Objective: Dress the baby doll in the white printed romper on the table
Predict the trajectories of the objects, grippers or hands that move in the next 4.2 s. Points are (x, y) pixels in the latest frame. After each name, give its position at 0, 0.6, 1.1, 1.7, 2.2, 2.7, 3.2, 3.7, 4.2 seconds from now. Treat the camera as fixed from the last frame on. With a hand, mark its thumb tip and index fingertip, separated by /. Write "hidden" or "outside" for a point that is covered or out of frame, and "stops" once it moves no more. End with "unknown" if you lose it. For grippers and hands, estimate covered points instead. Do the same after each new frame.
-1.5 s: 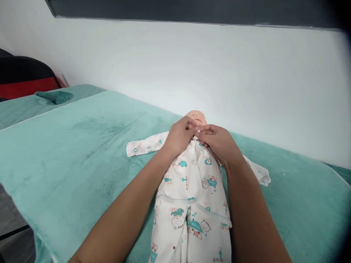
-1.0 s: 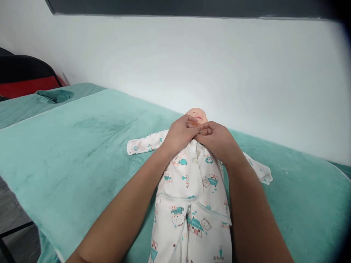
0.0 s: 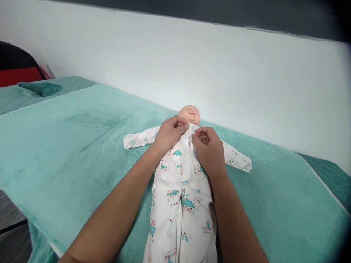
left hand: (190, 126)/(189, 126) (191, 138)/(186, 140) (193, 134)/(189, 137) (192, 133)/(191, 134) (193, 137)/(193, 134) (191, 136)/(190, 129) (192, 137)/(191, 128) (189, 137)/(189, 134) (189, 152)/(188, 154)
right hand: (194, 135)/(195, 133) (193, 145)/(196, 150) (195, 135)/(195, 137) (194, 136)/(194, 137) (191, 142)/(191, 137) (189, 142)/(192, 135) (191, 140)/(193, 135) (194, 136)/(197, 143) (187, 156)/(199, 162)

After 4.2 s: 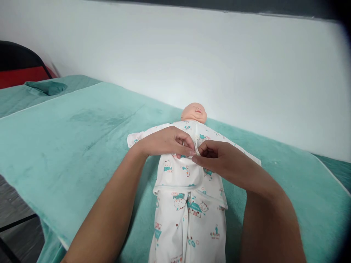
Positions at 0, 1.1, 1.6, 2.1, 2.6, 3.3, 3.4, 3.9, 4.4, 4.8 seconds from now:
white printed romper: (191, 178) (190, 178) (191, 178) (190, 179) (190, 178) (189, 178) (189, 178) (189, 178) (186, 183) (188, 185)
left hand: (196, 153)/(194, 155) (202, 153)/(195, 157) (204, 160)/(195, 165) (192, 161)/(194, 167) (195, 154)/(194, 160) (191, 160)/(190, 162) (190, 160)/(189, 162) (191, 163)/(189, 169) (159, 187)/(162, 196) (156, 198)/(162, 187)
right hand: (193, 157)/(207, 164) (202, 153)/(199, 153) (197, 162)/(201, 157) (197, 165)/(200, 156) (198, 162)/(198, 153) (192, 161)/(197, 154) (192, 161)/(197, 153) (199, 155)/(202, 150) (180, 155)/(175, 149) (181, 195)/(173, 173)

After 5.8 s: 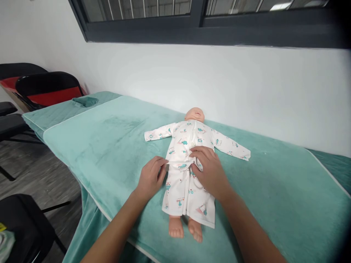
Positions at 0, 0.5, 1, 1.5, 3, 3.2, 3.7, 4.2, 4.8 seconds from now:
white printed romper: (190, 159) (191, 159) (190, 159) (190, 158) (191, 158) (191, 158) (189, 159) (184, 165) (184, 166)
left hand: (164, 167)/(168, 163) (165, 167)/(168, 165) (163, 169)/(167, 167) (164, 170)/(169, 167) (143, 129)/(147, 125) (141, 132)/(144, 125) (152, 183)/(157, 175) (157, 215)/(161, 218) (166, 223)/(170, 224)
right hand: (195, 162)/(190, 160) (194, 162)/(195, 164) (192, 165)/(195, 167) (207, 163)/(201, 159) (249, 153)/(242, 143) (246, 157)/(242, 144) (209, 216)/(212, 200) (199, 235)/(201, 241) (177, 216)/(174, 218)

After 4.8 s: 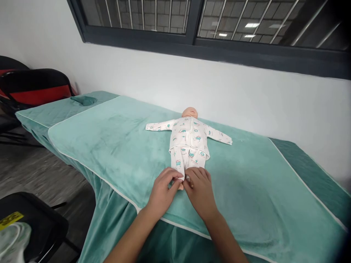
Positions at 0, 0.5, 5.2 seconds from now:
left hand: (181, 179)/(183, 179) (174, 188)/(176, 187) unknown
right hand: (185, 179)/(184, 179) (195, 188)/(194, 180) unknown

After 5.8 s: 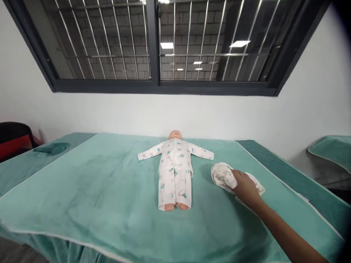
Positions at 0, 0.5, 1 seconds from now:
crumpled cream baby clothes: (231, 180) (244, 187) (244, 187)
right hand: (233, 180)/(229, 171) (188, 145)/(186, 140) (179, 140)/(176, 139)

